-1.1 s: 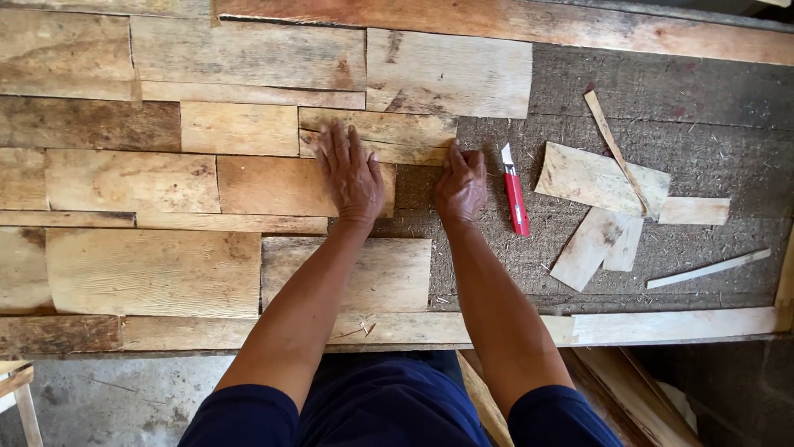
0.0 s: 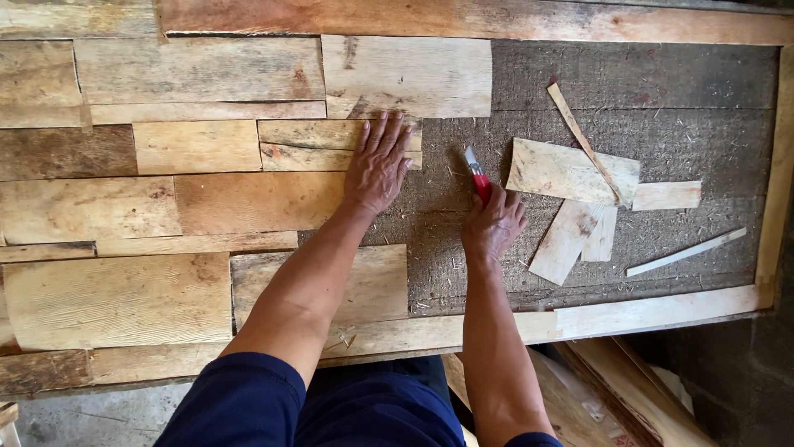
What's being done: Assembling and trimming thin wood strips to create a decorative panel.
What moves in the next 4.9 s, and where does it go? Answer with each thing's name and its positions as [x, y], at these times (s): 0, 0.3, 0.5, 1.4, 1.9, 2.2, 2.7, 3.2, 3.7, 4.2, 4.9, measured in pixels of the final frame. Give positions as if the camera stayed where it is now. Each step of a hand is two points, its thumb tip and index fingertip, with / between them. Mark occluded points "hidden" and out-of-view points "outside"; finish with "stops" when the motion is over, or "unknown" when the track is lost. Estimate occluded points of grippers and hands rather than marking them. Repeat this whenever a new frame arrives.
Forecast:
red utility knife: [480, 184] [440, 160] [427, 154] [424, 155] [425, 178] [432, 166] [427, 152] [426, 152] [436, 166] [425, 153] [429, 166]
left hand: [409, 157]/[409, 121] [411, 158]/[410, 121] [389, 156]/[412, 122] [410, 156]/[412, 121] stops
right hand: [477, 195]/[492, 186] [445, 179]/[447, 162] [441, 185]/[441, 143] [436, 180]/[431, 139] [440, 199]/[433, 161] [439, 188]/[438, 156] [440, 175]/[436, 140] [446, 179]/[435, 132] [444, 182]/[437, 156] [437, 184]/[433, 139] [444, 181]/[432, 150]

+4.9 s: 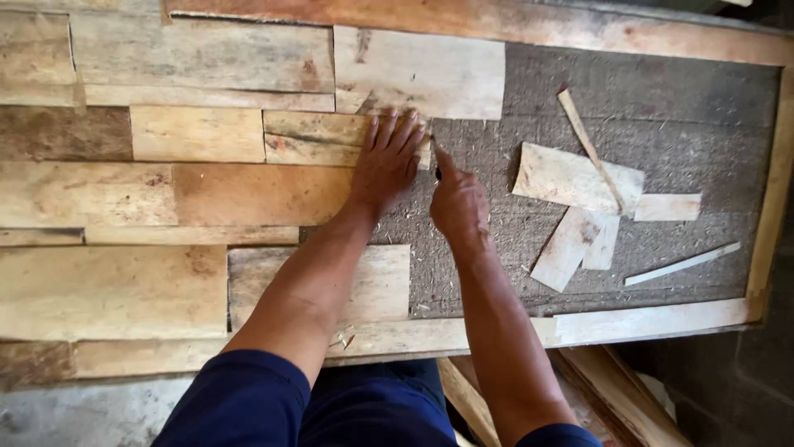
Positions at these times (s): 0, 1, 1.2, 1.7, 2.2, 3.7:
red utility knife: [438, 168] [433, 152] [435, 152] [447, 156] [462, 158] [500, 157]
right hand: [452, 184]/[441, 152] [448, 178]/[443, 129] [452, 173]/[440, 138] [456, 173]/[447, 149] [459, 188]/[466, 147] [484, 181]/[514, 159]

